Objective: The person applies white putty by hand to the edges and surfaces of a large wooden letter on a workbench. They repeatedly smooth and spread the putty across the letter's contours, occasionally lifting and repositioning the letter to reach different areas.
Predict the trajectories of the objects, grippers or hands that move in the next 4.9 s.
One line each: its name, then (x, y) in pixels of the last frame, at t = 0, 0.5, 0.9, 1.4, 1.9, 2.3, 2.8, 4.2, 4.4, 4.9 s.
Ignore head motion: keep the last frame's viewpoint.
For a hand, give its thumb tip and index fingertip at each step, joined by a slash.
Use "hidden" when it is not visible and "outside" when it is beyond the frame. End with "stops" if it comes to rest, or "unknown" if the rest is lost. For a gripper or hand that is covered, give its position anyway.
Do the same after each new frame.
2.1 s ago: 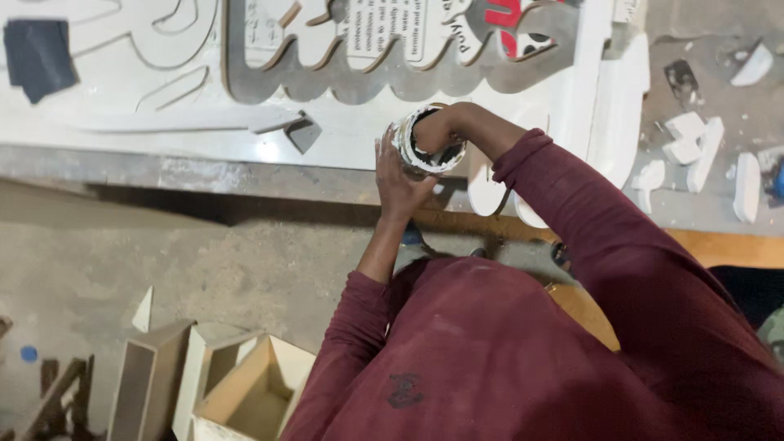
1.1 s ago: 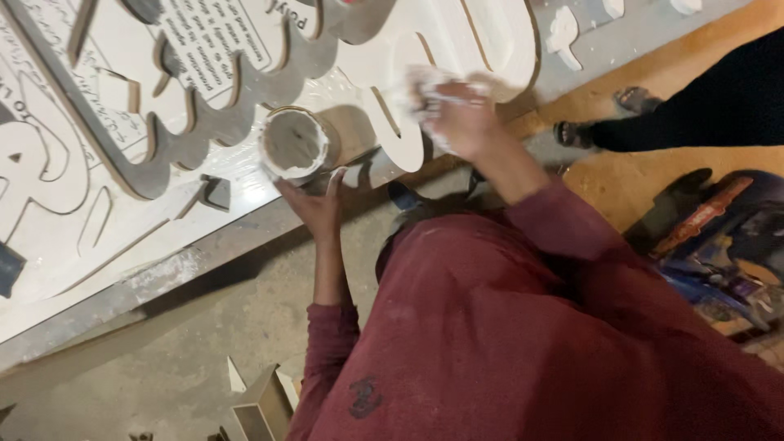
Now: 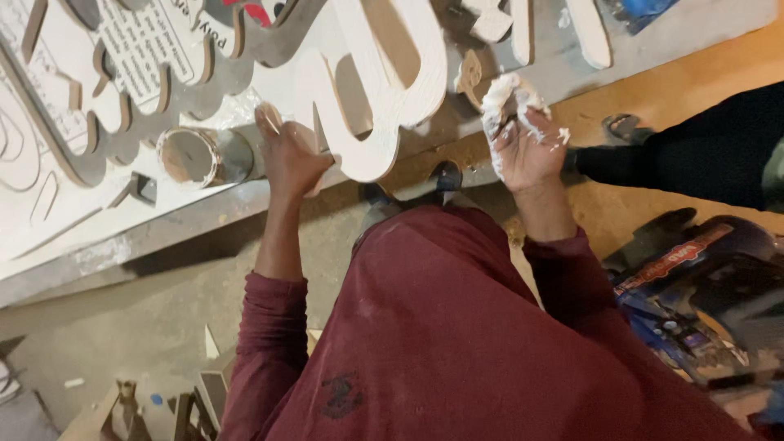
large white wooden calligraphy letter: (368, 67) (383, 48) (382, 32) (367, 42) (354, 31) (341, 10) (341, 23) (362, 8) (362, 5) outside
left hand: (333, 156)/(292, 128) (346, 153)/(323, 126) (363, 153)/(330, 125) (359, 149)/(335, 121) (347, 144)/(314, 123) (339, 125)/(323, 98) (336, 120)/(330, 101) (363, 93)/(342, 86) (366, 96)/(364, 81) (370, 89)/(377, 83)
right hand: (530, 111)/(518, 84) (553, 112)/(534, 62) (435, 137)/(405, 88) (426, 98)/(400, 60) (441, 102)/(415, 94) (434, 70)/(396, 47) (427, 112)/(401, 87) (425, 101)/(395, 98) (432, 113)/(408, 72) (421, 195)/(398, 129)

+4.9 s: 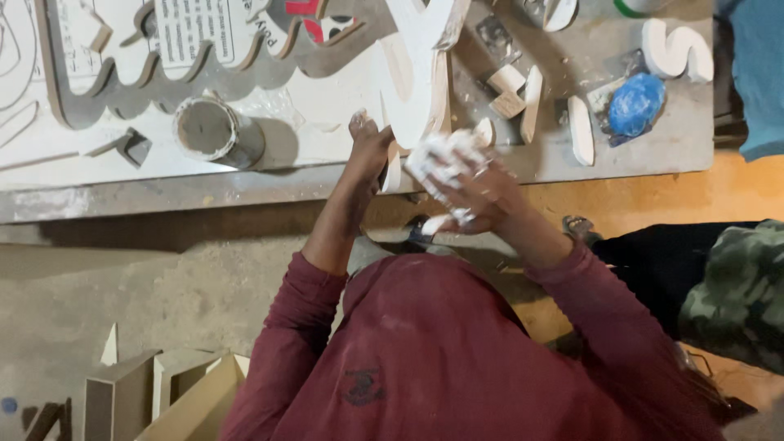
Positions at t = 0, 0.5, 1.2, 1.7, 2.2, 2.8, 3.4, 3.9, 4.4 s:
large white wooden calligraphy letter: (423, 49) (416, 46) (407, 39) (426, 44) (429, 51) (422, 41) (425, 41) (404, 23) (409, 38)
left hand: (396, 125)/(400, 122) (390, 116)/(396, 114) (381, 110)/(395, 119) (370, 110)/(362, 94) (363, 111)/(357, 91) (362, 118)/(365, 101) (346, 138)/(358, 106) (339, 137)/(360, 108) (335, 151)/(357, 111)
right hand: (426, 225)/(421, 161) (436, 210)/(415, 156) (404, 179)/(401, 130) (436, 161)/(452, 116) (434, 156)/(451, 119) (498, 80)/(488, 27) (495, 18)/outside (469, 58)/outside (492, 12)/outside

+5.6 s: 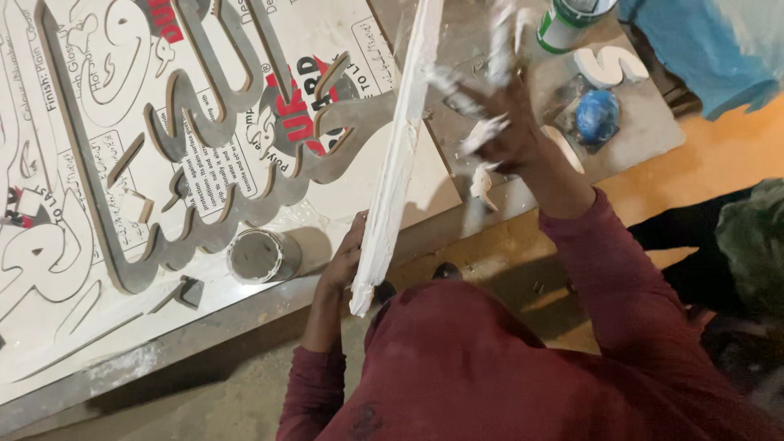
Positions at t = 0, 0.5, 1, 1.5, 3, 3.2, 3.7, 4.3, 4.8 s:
large white wooden calligraphy letter: (402, 135) (398, 137) (407, 143) (403, 140) (402, 151) (400, 148) (410, 146) (407, 149) (417, 153)
left hand: (374, 249)/(385, 218) (370, 250)/(384, 218) (378, 253)/(387, 224) (374, 255)/(386, 223) (373, 241)/(374, 211) (375, 235)/(376, 209) (388, 239)/(384, 210) (395, 225)/(384, 203) (396, 227)/(382, 211)
right hand: (464, 131)/(456, 89) (474, 139)/(468, 81) (490, 131)/(460, 96) (462, 131)/(444, 77) (487, 132)/(477, 86) (473, 168)/(460, 124) (505, 139)/(498, 91) (492, 239)/(468, 209) (477, 220)/(460, 195)

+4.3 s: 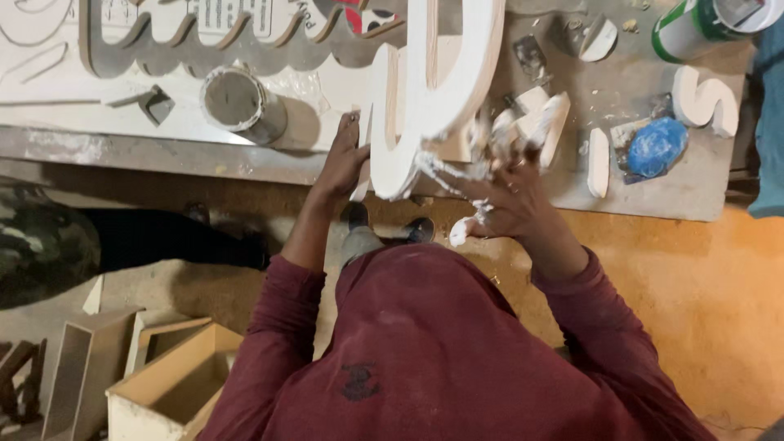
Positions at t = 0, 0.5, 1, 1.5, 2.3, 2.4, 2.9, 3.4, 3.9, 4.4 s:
large white wooden calligraphy letter: (435, 67) (438, 81) (418, 67) (431, 65) (459, 64) (463, 61) (463, 54) (449, 27) (433, 34) (417, 23)
left hand: (380, 143)/(382, 116) (379, 145)/(376, 122) (377, 133)/(366, 113) (389, 118)/(381, 112) (423, 101)/(433, 114) (426, 100)/(438, 112) (423, 108)/(434, 98) (390, 129)/(399, 119) (381, 113)/(382, 109) (386, 69)/(380, 79)
right hand: (465, 207)/(458, 163) (462, 181)/(458, 144) (452, 185)/(452, 140) (473, 191)/(476, 134) (486, 168)/(464, 151) (511, 154)/(477, 149) (513, 124)/(499, 103) (449, 143)/(446, 126) (437, 149)/(431, 124) (455, 125)/(426, 109)

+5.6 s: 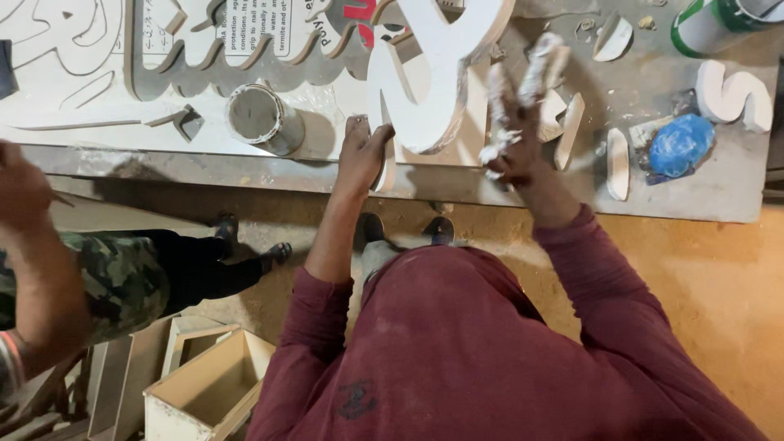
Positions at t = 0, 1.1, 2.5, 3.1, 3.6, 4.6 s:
large white wooden calligraphy letter: (435, 49) (434, 93) (415, 72) stops
open metal can of white putty: (263, 119) (263, 119) (263, 119) (240, 105) (245, 106) (251, 108)
left hand: (388, 129)/(393, 124) (388, 151)/(355, 137) (346, 151)/(312, 148) (306, 116)/(241, 102) (310, 119)/(246, 106) (314, 177)/(276, 170)
right hand: (476, 160)/(485, 116) (494, 185)/(508, 145) (382, 115)/(367, 93) (298, 94)/(302, 100) (300, 100)/(300, 104) (415, 72)/(404, 83)

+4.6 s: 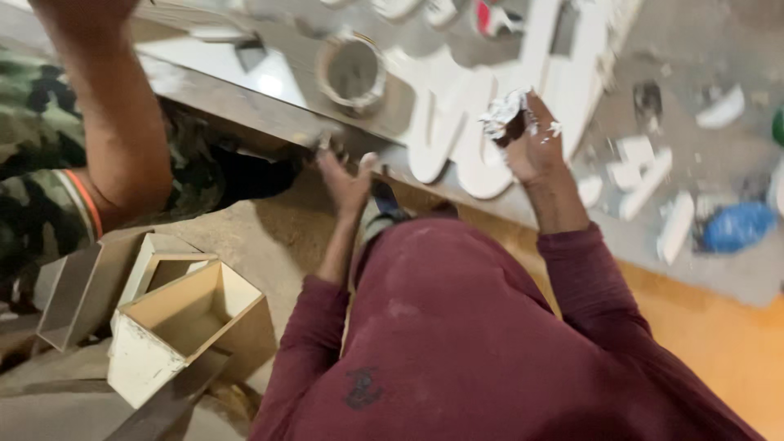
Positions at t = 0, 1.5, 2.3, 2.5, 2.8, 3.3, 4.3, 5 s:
large white wooden calligraphy letter: (514, 92) (509, 125) (570, 102) (561, 105) (527, 88) (511, 102) (497, 103) (503, 125)
left hand: (373, 155)/(333, 135) (434, 131)/(436, 126) (458, 120)/(478, 117) (453, 112)/(477, 112) (439, 94)/(444, 82) (437, 102)/(440, 91) (420, 114)/(425, 108) (430, 138)/(435, 134)
right hand: (532, 92)/(515, 99) (590, 223)/(583, 210) (505, 182)/(536, 137) (481, 194)/(503, 153) (517, 235)/(535, 203) (474, 205)/(497, 170) (447, 217)/(485, 166) (476, 100)/(487, 83)

